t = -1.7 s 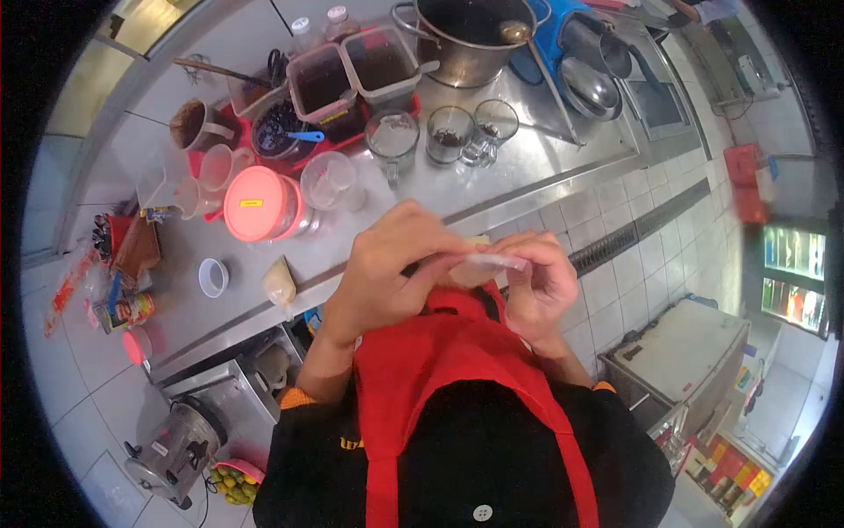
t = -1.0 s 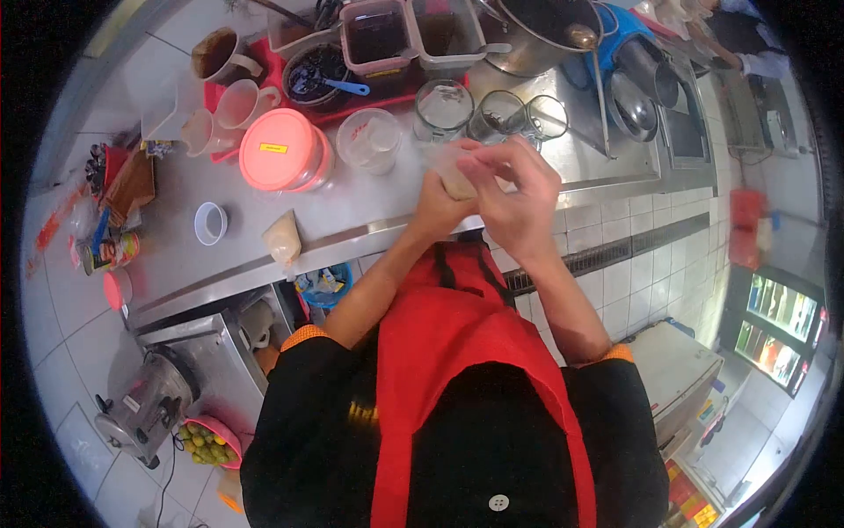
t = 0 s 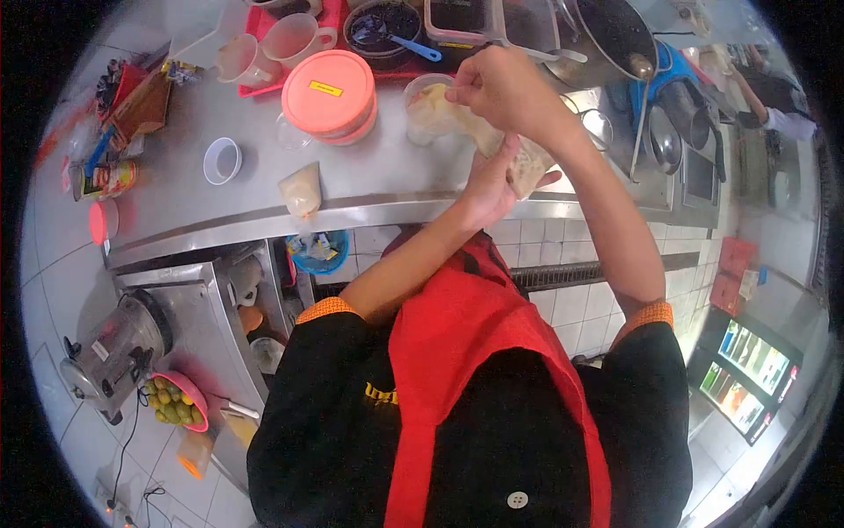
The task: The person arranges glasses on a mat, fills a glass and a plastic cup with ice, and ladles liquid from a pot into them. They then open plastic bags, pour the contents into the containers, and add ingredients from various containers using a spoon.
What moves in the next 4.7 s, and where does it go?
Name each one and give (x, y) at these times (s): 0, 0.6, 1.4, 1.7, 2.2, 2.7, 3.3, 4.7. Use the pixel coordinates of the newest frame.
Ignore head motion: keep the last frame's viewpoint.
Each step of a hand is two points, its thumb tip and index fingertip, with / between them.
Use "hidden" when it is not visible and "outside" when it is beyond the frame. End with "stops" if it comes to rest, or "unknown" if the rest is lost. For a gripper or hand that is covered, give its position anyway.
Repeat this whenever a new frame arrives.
clear plastic bag of beige pulp: (508, 149) (507, 146) (495, 126) stops
left hand: (510, 127)/(524, 112) (480, 104)/(519, 96) (463, 103)/(513, 103) (468, 109)/(506, 106) (466, 108)/(499, 108) (462, 109)/(500, 119) (456, 107)/(494, 109) (469, 119)/(489, 110)
right hand: (454, 92)/(463, 87) (433, 86)/(448, 77) (501, 150)/(518, 121) (503, 142)/(521, 116) (497, 139)/(512, 117) (493, 135)/(503, 114) (494, 139)/(518, 113) (499, 148)/(510, 137)

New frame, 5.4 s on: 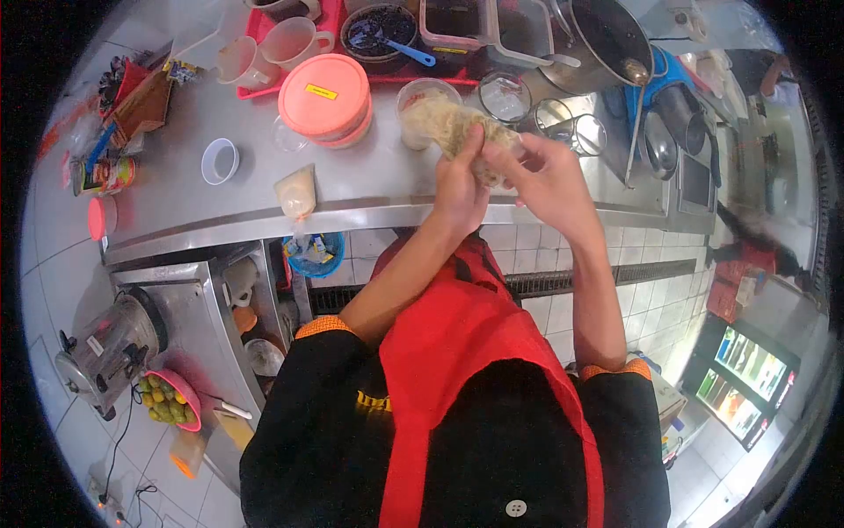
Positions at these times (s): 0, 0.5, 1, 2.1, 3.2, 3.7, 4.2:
clear plastic bag of beige pulp: (467, 132) (464, 135) (453, 120) (441, 74) (432, 83) stops
left hand: (473, 124)/(490, 121) (475, 127)/(492, 121) (458, 153)/(429, 119) (431, 78)/(416, 62) (428, 82)/(427, 60) (433, 74)/(438, 59) (430, 74)/(424, 71)
right hand: (492, 151)/(505, 155) (494, 130)/(503, 133) (471, 87)/(473, 99) (464, 50)/(464, 44) (443, 91)/(439, 70) (447, 95)/(444, 78) (477, 65)/(475, 53)

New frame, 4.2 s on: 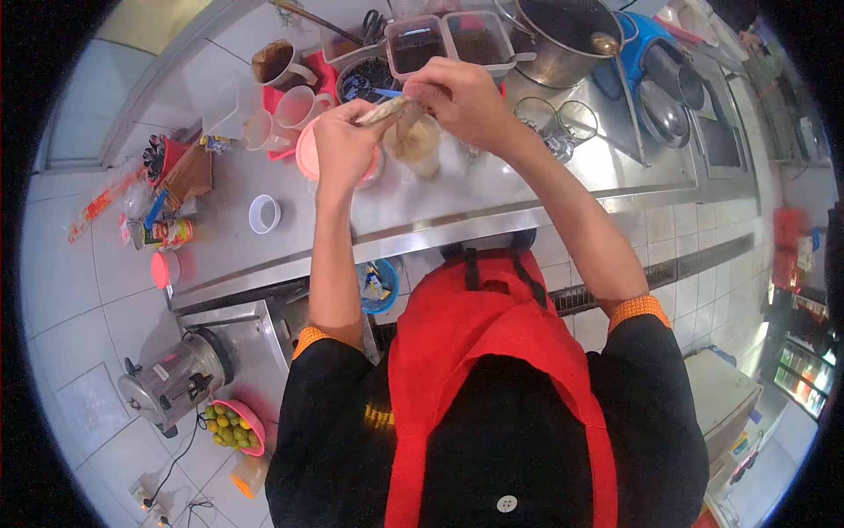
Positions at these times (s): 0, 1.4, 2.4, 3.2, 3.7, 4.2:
left hand: (391, 111)/(387, 109) (390, 121)/(381, 101) (363, 99)/(363, 89) (339, 97)/(373, 80) (335, 94)/(362, 96) (378, 93)/(361, 84)
right hand: (413, 92)/(410, 83) (384, 92)/(397, 81) (386, 88)/(395, 83) (382, 85)/(387, 77) (401, 92)/(399, 85) (377, 83)/(382, 72)

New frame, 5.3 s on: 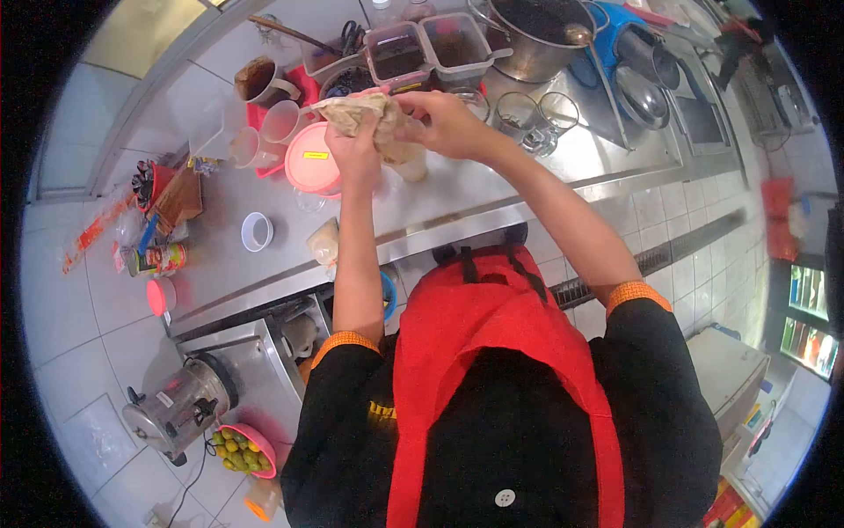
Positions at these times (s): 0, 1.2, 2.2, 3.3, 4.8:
clear plastic bag of beige pulp: (364, 117) (372, 111) (375, 103) (383, 122) (390, 103)
left hand: (376, 102)/(371, 91) (379, 77)/(373, 73) (366, 73)/(365, 78) (365, 75)/(361, 78) (345, 81)/(370, 61)
right hand: (395, 128)/(391, 102) (401, 126)/(404, 115) (406, 126)/(401, 102) (413, 123)/(415, 119) (405, 51)/(406, 59)

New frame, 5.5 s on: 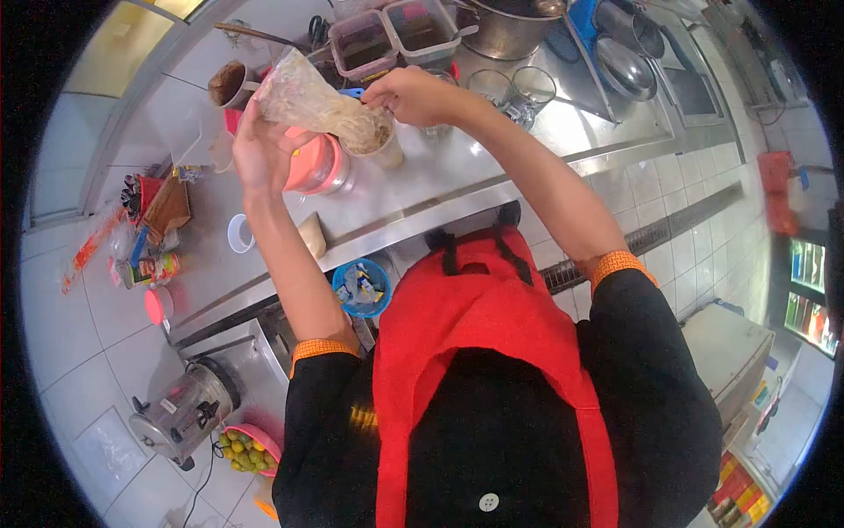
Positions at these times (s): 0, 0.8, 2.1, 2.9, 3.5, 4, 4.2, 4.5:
clear plastic bag of beige pulp: (311, 102) (324, 88) (329, 83) (284, 253) (344, 330) hidden hidden hidden
left hand: (254, 96)/(280, 74) (278, 72)/(302, 61) (257, 111)/(273, 108) (302, 261)/(273, 253) (348, 332)/(341, 333) (365, 306)/(365, 304) (412, 314)/(419, 308) (435, 356)/(439, 350)
right hand: (392, 98)/(367, 95) (342, 101)/(334, 83) (324, 76)/(332, 78) (266, 230)/(298, 239) (390, 269)/(405, 274) (330, 91)/(334, 83) (307, 46)/(313, 34) (317, 26)/(315, 17)

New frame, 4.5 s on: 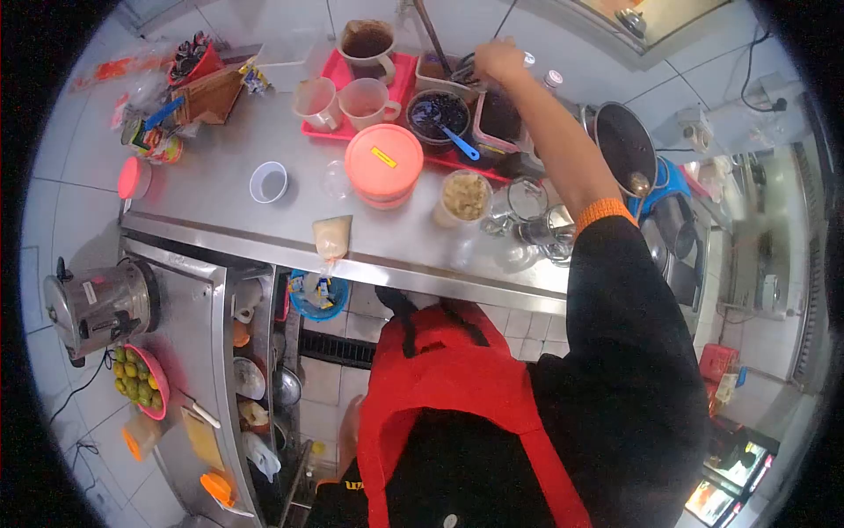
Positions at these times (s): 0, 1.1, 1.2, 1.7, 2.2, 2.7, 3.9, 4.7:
long metal spoon: hidden hidden hidden (450, 42) (540, 153) hidden (530, 216) (519, 191)
left hand: (370, 393)/(371, 388) (359, 341)/(358, 330) (362, 343)/(362, 332) (361, 339)/(361, 328) (437, 244)/(424, 214) (489, 222)/(455, 160) (486, 222)/(449, 169) (482, 224)/(448, 172)
right hand: (480, 65)/(483, 55) (466, 62)/(459, 58) (477, 64)/(470, 58) (469, 30)/(473, 29) (566, 130)/(561, 127) (497, 180)/(500, 171) (543, 219)/(545, 214) (569, 163)/(555, 171)

